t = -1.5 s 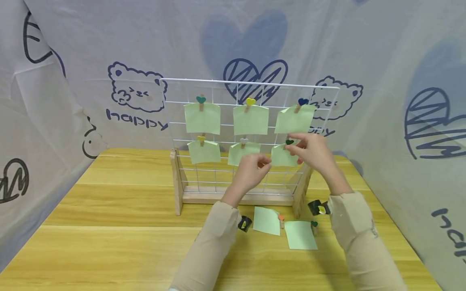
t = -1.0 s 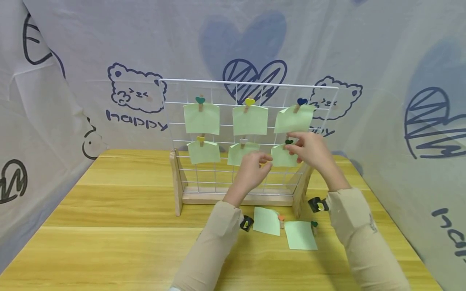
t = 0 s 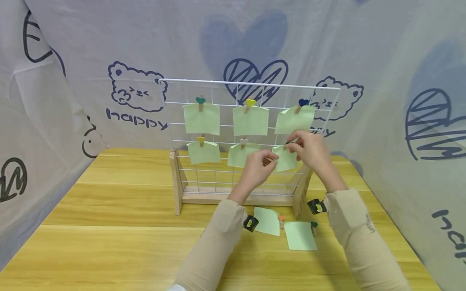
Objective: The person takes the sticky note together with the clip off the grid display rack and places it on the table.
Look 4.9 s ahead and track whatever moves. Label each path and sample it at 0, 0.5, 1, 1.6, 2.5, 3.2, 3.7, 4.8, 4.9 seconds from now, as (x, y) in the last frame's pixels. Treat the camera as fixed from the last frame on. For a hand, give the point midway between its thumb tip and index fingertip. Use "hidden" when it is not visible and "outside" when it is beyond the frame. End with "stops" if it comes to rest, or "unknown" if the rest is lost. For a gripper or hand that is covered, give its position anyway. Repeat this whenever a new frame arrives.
light green sticky note: (285, 158) (286, 159) (288, 159) (287, 160) (280, 168) (273, 175) (269, 180) (257, 189) (256, 190)
green heart clip: (288, 145) (288, 146) (291, 142) (292, 146) (288, 156) (284, 168) (281, 176) (271, 190) (270, 191)
left hand: (274, 160) (272, 160) (273, 162) (272, 163) (265, 170) (259, 177) (255, 182) (244, 190) (243, 191)
right hand: (283, 145) (284, 144) (288, 140) (290, 142) (286, 153) (283, 165) (278, 172) (269, 185) (268, 187)

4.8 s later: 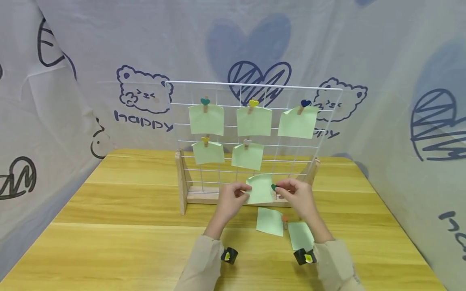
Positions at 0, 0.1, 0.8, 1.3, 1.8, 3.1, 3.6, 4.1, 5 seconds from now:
light green sticky note: (260, 189) (259, 190) (251, 196) (246, 200) (242, 204) (240, 215) stops
green heart clip: (275, 190) (273, 191) (266, 198) (262, 205) (257, 207) (254, 216) stops
left hand: (248, 190) (247, 190) (240, 196) (236, 200) (232, 203) (229, 214) (228, 212) (227, 207) (232, 190)
right hand: (273, 185) (271, 187) (265, 193) (260, 199) (257, 201) (253, 209) (253, 208) (252, 202) (254, 183)

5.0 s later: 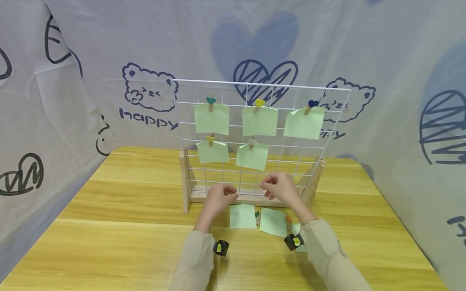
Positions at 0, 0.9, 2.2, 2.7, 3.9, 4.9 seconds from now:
left hand: (236, 190) (241, 172) (240, 149) (241, 149) (242, 153) (240, 154)
right hand: (258, 183) (256, 163) (250, 140) stops

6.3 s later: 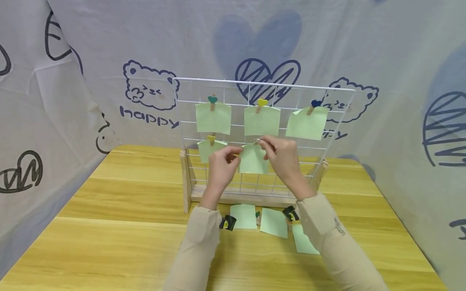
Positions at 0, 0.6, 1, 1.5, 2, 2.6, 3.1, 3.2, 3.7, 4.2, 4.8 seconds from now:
light green sticky note: (253, 159) (248, 165) (242, 169) (237, 178) (227, 186) (217, 192) (213, 198) (212, 199) (210, 203) (210, 209) (212, 213)
white heart clip: (258, 141) (259, 144) (260, 150) (256, 164) (249, 175) (238, 189) (233, 199) (232, 201) (229, 209) (228, 214) (227, 216)
left hand: (239, 154) (234, 160) (228, 163) (224, 170) (216, 176) (207, 183) (202, 188) (201, 190) (200, 194) (200, 201) (201, 206)
right hand: (256, 141) (258, 143) (258, 149) (254, 160) (247, 169) (237, 184) (232, 193) (232, 195) (229, 202) (229, 207) (228, 209)

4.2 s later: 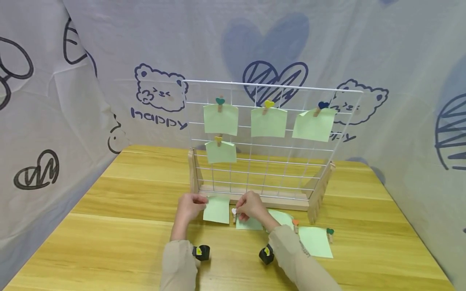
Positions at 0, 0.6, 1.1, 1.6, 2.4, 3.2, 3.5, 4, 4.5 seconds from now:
left hand: (206, 201) (208, 206) (209, 207) (208, 206) (210, 191) (214, 170) (215, 165) (213, 158) (208, 154)
right hand: (235, 207) (234, 209) (233, 211) (232, 212) (234, 203) (227, 183) (226, 173) (226, 156) (225, 143)

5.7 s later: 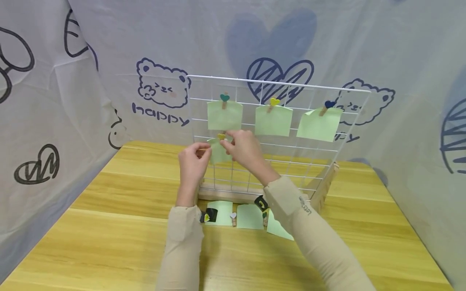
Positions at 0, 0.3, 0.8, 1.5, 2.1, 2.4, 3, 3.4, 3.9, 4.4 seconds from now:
light green sticky note: (220, 152) (220, 154) (222, 154) (222, 154) (222, 155) (221, 155) (216, 159) (207, 168) (199, 176) (193, 186)
yellow heart clip: (221, 138) (222, 137) (221, 137) (221, 137) (223, 136) (225, 136) (230, 136) (227, 146) (224, 156) (221, 164)
left hand: (210, 148) (211, 152) (211, 152) (211, 151) (209, 152) (208, 153) (202, 157) (194, 163) (187, 171) (182, 176)
right hand: (221, 138) (220, 139) (220, 138) (220, 138) (223, 137) (225, 136) (231, 138) (228, 147) (225, 154) (220, 162)

